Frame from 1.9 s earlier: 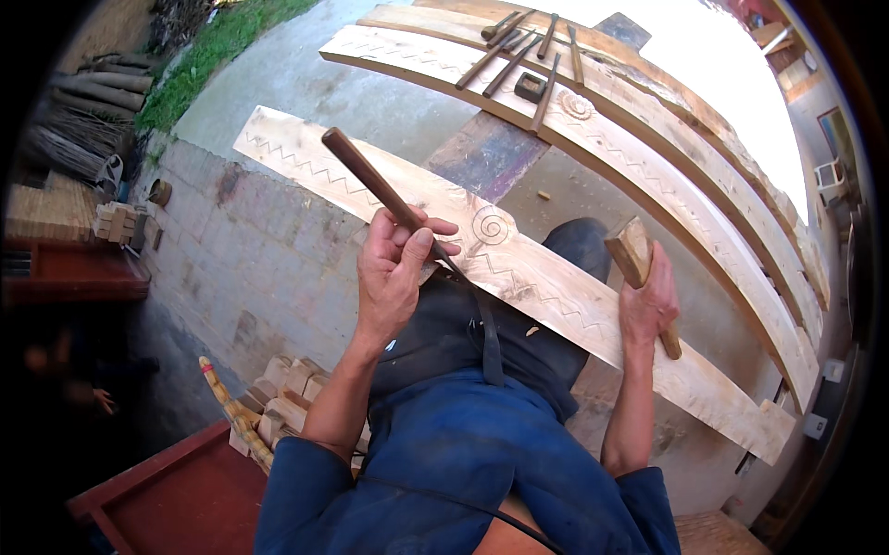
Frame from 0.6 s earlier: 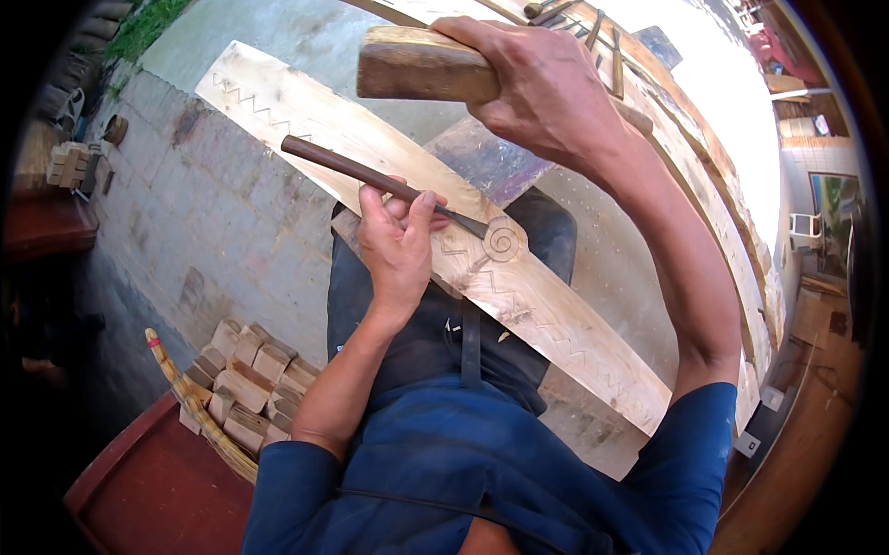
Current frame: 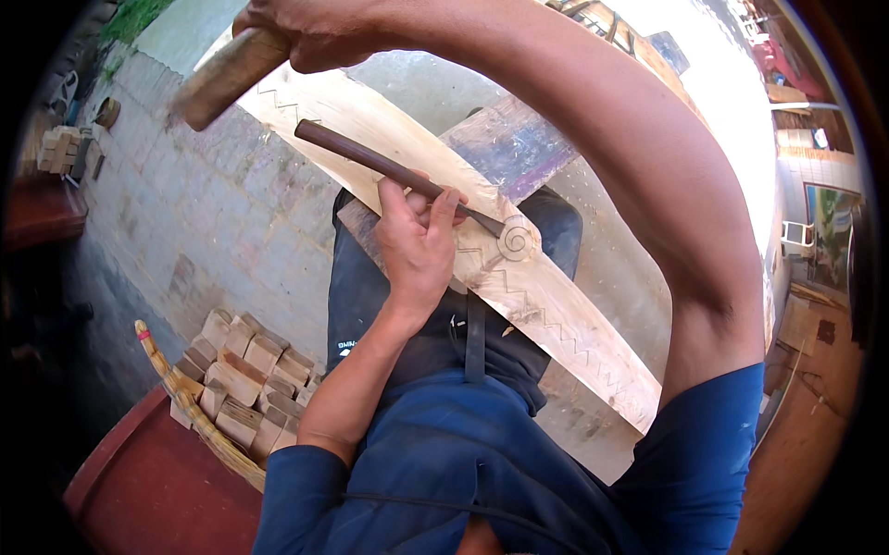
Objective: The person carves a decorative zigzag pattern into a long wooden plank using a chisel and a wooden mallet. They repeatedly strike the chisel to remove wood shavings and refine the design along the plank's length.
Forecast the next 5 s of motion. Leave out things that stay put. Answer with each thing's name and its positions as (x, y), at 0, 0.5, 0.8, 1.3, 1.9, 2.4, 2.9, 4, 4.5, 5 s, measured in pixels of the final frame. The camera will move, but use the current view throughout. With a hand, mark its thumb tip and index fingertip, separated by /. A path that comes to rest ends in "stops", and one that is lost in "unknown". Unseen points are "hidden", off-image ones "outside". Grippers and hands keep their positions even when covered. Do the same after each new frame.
long dark metal chisel: (400, 176) (402, 177) (399, 180) (404, 182) (401, 144) (440, 135) (455, 126) (457, 128) (463, 133) (499, 115)
wooden mallet: (267, 49) (279, 54) (277, 42) (304, 38) (390, 13) (462, 25) outside hidden outside (572, 38)
left hand: (450, 189)/(428, 179) (452, 189)/(430, 181) (448, 194)/(427, 185) (455, 196)/(432, 185) (445, 155)/(424, 137) (468, 150)/(455, 134) (484, 153)/(474, 136) (485, 155)/(474, 141) (509, 190)/(503, 165) (513, 139)/(512, 125)
right hand: (287, 45)/(281, 43) (300, 54)/(301, 50) (299, 41)/(299, 39) (303, 41)/(285, 34) (406, 14)/(381, 2) (465, 31)/(432, 14) outside outside outside (585, 57)/(576, 24)

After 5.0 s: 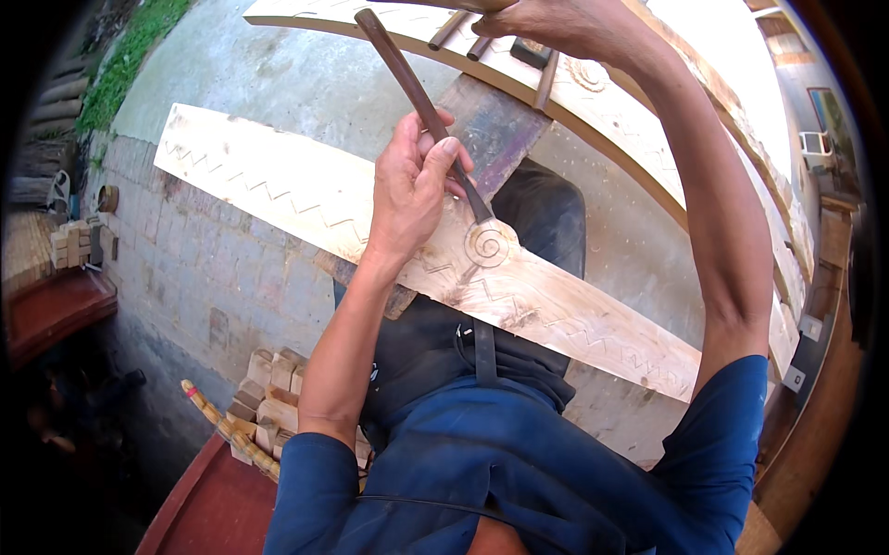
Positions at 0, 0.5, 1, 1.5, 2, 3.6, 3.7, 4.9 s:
long dark metal chisel: (429, 117) (449, 111) (448, 109) (451, 108) (458, 119) (540, 294) (539, 301) (594, 172)
wooden mallet: (465, 4) hidden hidden hidden (503, 4) (617, 216) (617, 215) (705, 223)
left hand: (451, 138)/(450, 121) (468, 133)/(466, 119) (466, 141)/(466, 128) (470, 144)/(469, 133) (472, 144)/(472, 130) (514, 289)/(518, 281) (515, 295)/(521, 287) (602, 181)/(599, 142)
right hand: (485, 20)/outside (474, 3)/outside outside outside (513, 3)/outside (600, 207)/(625, 168) (600, 207)/(625, 169) (688, 204)/(700, 199)

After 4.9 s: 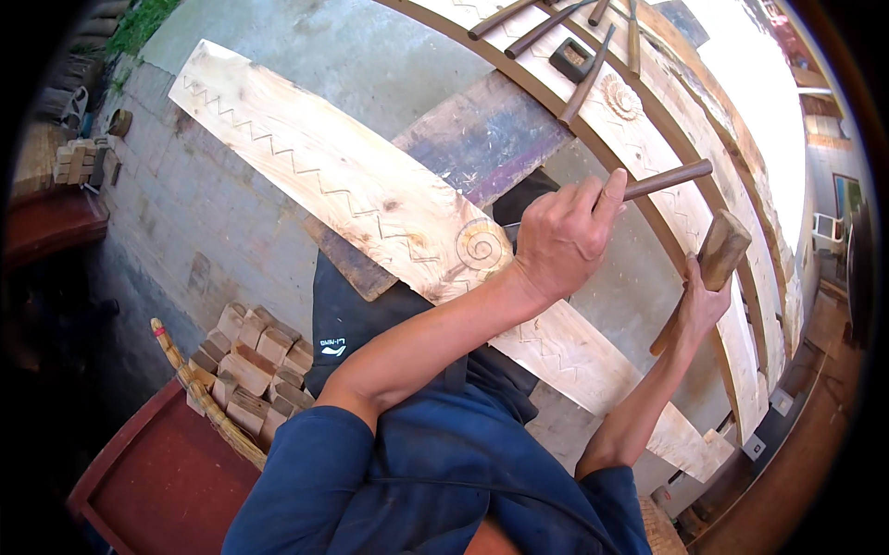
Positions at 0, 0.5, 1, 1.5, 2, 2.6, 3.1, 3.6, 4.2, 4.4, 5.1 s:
long dark metal chisel: (608, 198) (598, 173) (585, 158) (576, 154) (582, 308) (513, 337) (622, 247) (613, 225) (605, 217) (603, 216) (609, 223)
wooden mallet: (704, 277) (718, 204) (704, 112) (701, 110) (725, 209) (690, 287) (702, 292) (713, 271) (713, 238) (710, 239) (713, 264)
left hand: (614, 210)/(621, 170) (598, 186)/(602, 149) (585, 172)/(586, 138) (575, 171)/(573, 135) (579, 313)/(604, 283) (511, 345)/(525, 314) (628, 262)/(632, 237) (627, 236)/(621, 220) (619, 226)/(612, 211) (616, 224)/(609, 209) (618, 240)/(621, 223)
right hand: (692, 255)/(705, 253) (695, 186)/(717, 175) (678, 114)/(687, 95) (665, 118)/(673, 90) (703, 194)/(716, 187) (672, 271)/(691, 259) (681, 273)/(699, 262) (700, 250)/(714, 244) (690, 228)/(709, 208) (686, 229)/(706, 207) (691, 251)/(713, 234)

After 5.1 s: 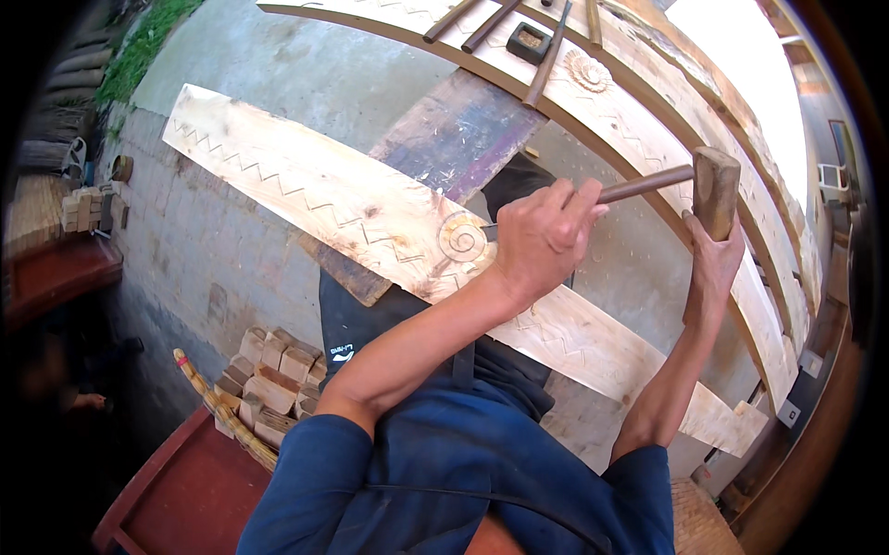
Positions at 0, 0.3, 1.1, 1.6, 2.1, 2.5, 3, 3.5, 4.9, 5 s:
long dark metal chisel: (589, 198) (504, 303) (479, 327) (509, 369) (506, 365) (511, 355) (377, 176) (338, 147) (362, 130) (361, 131)
wooden mallet: (713, 226) (679, 282) (625, 318) (625, 320) (625, 319) (624, 320) (623, 320) (638, 263) (216, 78) (219, 75)
left hand: (601, 215)/(601, 197) (508, 309)/(511, 281) (480, 339)/(481, 312) (513, 377)/(523, 354) (511, 374)/(518, 351) (516, 366)/(525, 340) (399, 231)/(396, 199) (377, 171)/(366, 154) (403, 160)/(392, 145) (405, 163)/(394, 147)
right hand: (687, 215)/(708, 195) (657, 276)/(685, 250) (602, 311)/(642, 279) (600, 309)/(641, 280) (601, 310)/(641, 280) (601, 310)/(640, 279) (600, 309)/(639, 279) (604, 264)/(629, 216) (281, 2)/(259, 7) (302, 6)/(283, 11)

